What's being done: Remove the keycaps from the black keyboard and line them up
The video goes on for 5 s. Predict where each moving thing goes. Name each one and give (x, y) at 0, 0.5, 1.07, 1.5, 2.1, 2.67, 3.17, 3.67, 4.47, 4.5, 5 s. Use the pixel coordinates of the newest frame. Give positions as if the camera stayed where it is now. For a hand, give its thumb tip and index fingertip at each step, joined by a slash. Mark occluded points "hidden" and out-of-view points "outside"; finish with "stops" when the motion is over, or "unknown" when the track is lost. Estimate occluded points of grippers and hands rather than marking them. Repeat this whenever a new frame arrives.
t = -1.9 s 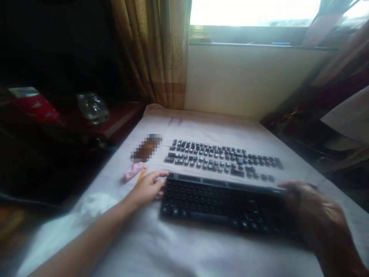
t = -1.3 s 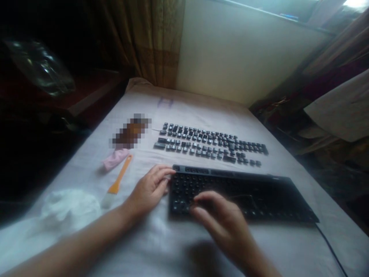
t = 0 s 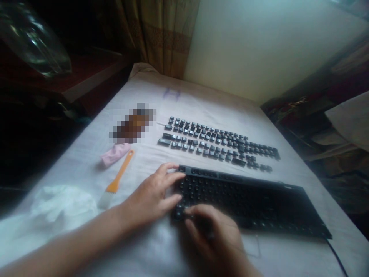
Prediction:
wire keycap puller: (214, 229) (214, 228) (197, 220) (212, 226) (229, 211) (216, 213) hidden hidden (228, 221) (228, 221) (210, 229)
wide black keycap: (179, 212) (179, 212) (179, 212) (180, 212) (186, 209) (188, 201) (163, 153) (161, 152) (163, 151) stops
left hand: (176, 195)/(186, 178) (177, 194)/(186, 180) (176, 194)/(185, 180) (177, 193)/(186, 181) (177, 194)/(184, 183) (180, 200)/(187, 194) (160, 153)/(162, 151) (159, 152)/(160, 150) (175, 166)/(175, 155) (177, 170)/(179, 160) (180, 175)/(184, 170)
right hand: (193, 221)/(190, 214) (193, 222)/(190, 214) (191, 213)/(184, 216) (194, 218)/(190, 214) (204, 210)/(204, 206) (202, 207)/(198, 200) unknown

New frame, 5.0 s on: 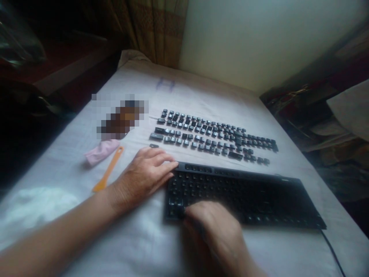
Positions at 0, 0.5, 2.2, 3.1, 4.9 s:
wire keycap puller: (202, 229) (224, 220) hidden (222, 226) hidden
small black keycap: (182, 212) (186, 213) (163, 150) stops
small black keycap: hidden hidden (198, 217) (198, 217) (201, 204)
left hand: (172, 172)/(176, 167) (172, 172)/(177, 166) (160, 150)/(163, 146) (169, 221)/(185, 169) (197, 204)/(192, 201)
right hand: (195, 218)/(188, 218) (203, 215)/(201, 212) unknown

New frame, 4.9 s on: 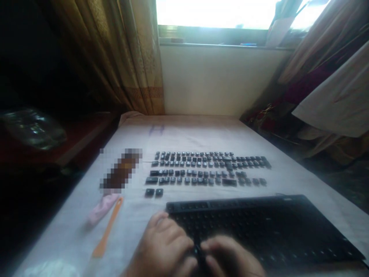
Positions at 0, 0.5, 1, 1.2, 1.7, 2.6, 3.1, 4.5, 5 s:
wire keycap puller: hidden hidden hidden (258, 238) (264, 264) (268, 267) (282, 244) (310, 240) (317, 244)
small black keycap: (198, 251) (173, 192) stops
black spacebar keycap: hidden hidden hidden (219, 260) (219, 260) (219, 260) (232, 264) (240, 260) (242, 265)
left hand: (193, 251)/(190, 249) (170, 195)/(173, 192) (166, 192)/(168, 188) (167, 195)/(168, 189) (183, 237)/(188, 219) (215, 266)/(222, 256) (214, 265)/(222, 257) (224, 264)/(218, 252) (218, 265)/(223, 257)

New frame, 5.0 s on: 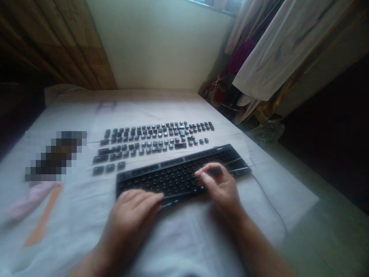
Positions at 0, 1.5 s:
wire keycap puller: (221, 169) (212, 178)
left hand: (156, 205)/(162, 199) (148, 202)/(146, 218)
right hand: (202, 173)/(203, 172) (189, 187)/(185, 186)

